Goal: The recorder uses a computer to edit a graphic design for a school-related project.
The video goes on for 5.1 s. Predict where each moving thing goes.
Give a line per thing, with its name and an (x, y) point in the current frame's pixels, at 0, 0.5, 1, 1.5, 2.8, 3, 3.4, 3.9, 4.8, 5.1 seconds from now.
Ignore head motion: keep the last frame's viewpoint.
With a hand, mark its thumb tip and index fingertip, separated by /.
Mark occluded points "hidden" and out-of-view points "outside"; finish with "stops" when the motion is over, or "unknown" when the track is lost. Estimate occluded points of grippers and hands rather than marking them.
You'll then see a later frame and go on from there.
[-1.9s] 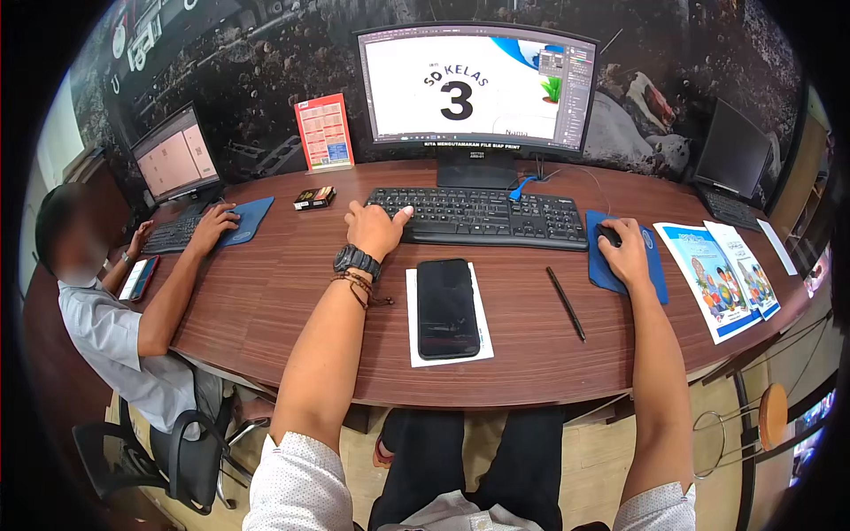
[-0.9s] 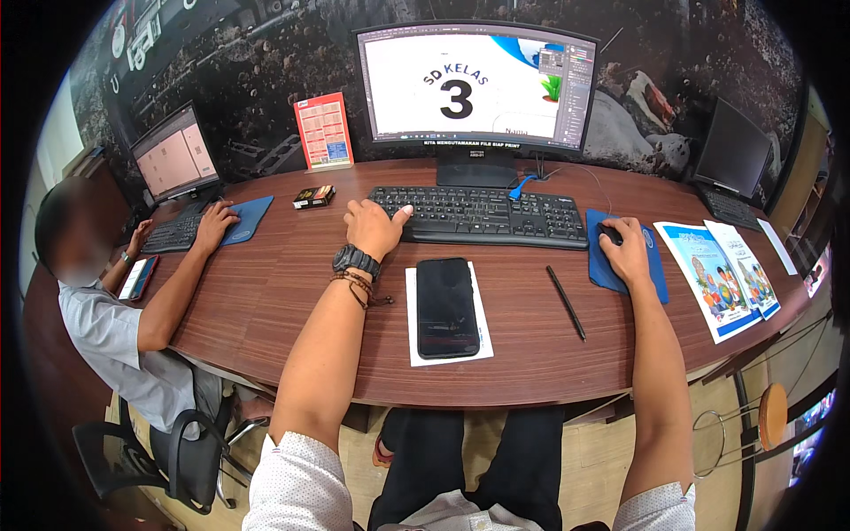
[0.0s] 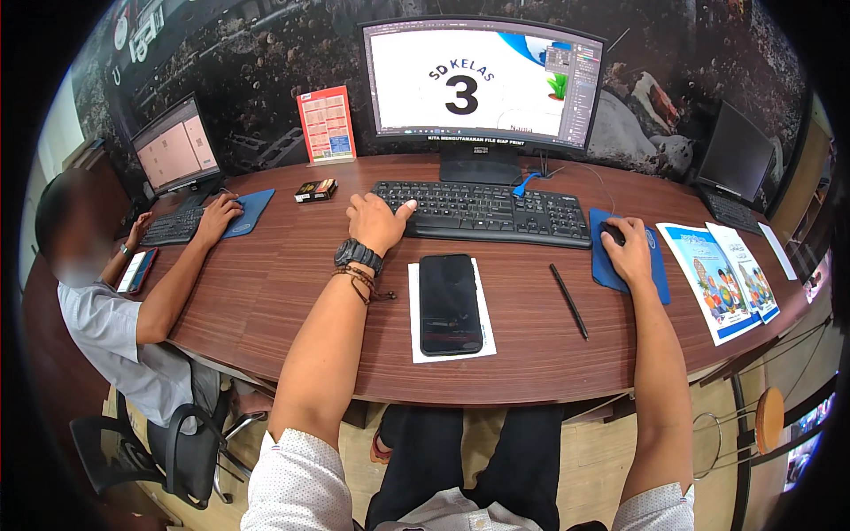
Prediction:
left hand: (414, 204)/(369, 205) (413, 205)/(369, 204) (413, 206)/(370, 204) (411, 206)/(371, 205) (433, 206)/(416, 200) (423, 207)/(396, 197) (422, 209)/(382, 209) (423, 207)/(384, 205) (424, 203)/(406, 192) (434, 215)/(416, 202)
right hand: (607, 236)/(610, 223) (607, 237)/(611, 223) (608, 237)/(611, 223) (608, 237)/(611, 222) (608, 238)/(612, 223) (609, 238)/(612, 223) (608, 238)/(612, 223) (606, 237)/(611, 222) (484, 216)/(479, 206) (464, 216)/(466, 204)

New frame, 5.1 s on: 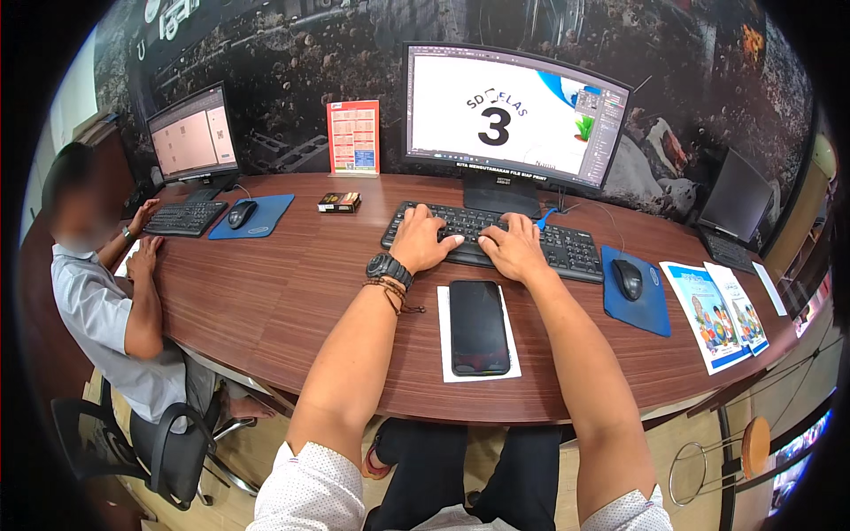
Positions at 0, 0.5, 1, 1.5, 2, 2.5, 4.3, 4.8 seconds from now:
left hand: (460, 239)/(441, 224) (459, 241)/(423, 223) (458, 243)/(429, 228) (450, 241)/(436, 228) (449, 238)/(438, 233) (449, 238)/(437, 232) (448, 232)/(414, 215) unknown
right hand: (488, 243)/(489, 232) (521, 245)/(525, 235) (610, 253)/(610, 249) (617, 269)/(624, 257) stops

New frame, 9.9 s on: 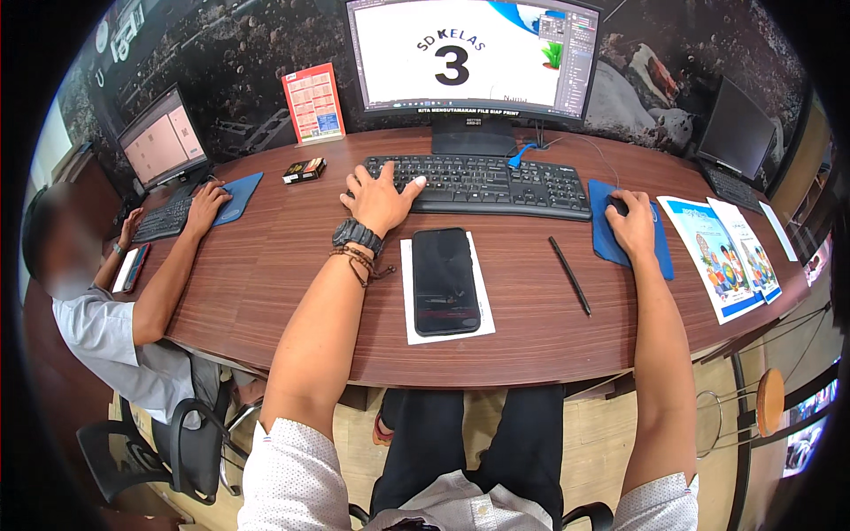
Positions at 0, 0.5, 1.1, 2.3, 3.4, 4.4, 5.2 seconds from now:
right hand: (613, 209)/(616, 195) (612, 209)/(616, 195) (609, 208)/(602, 197) (543, 212)/(536, 196) (590, 194)/(588, 186) (611, 211)/(615, 196) (611, 211)/(614, 197)

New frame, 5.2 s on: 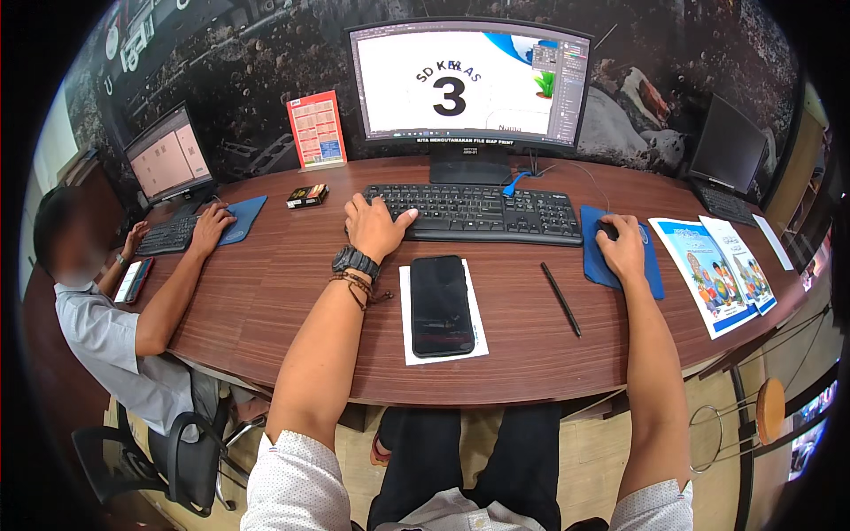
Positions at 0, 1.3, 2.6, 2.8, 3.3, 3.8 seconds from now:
left hand: (414, 211)/(377, 206) (423, 221)/(390, 203) (419, 220)/(389, 201) (416, 221)/(386, 202) (420, 222)/(388, 203) (421, 222)/(407, 214)
right hand: (603, 234)/(606, 221) (501, 211)/(503, 207) (602, 234)/(607, 220) stops

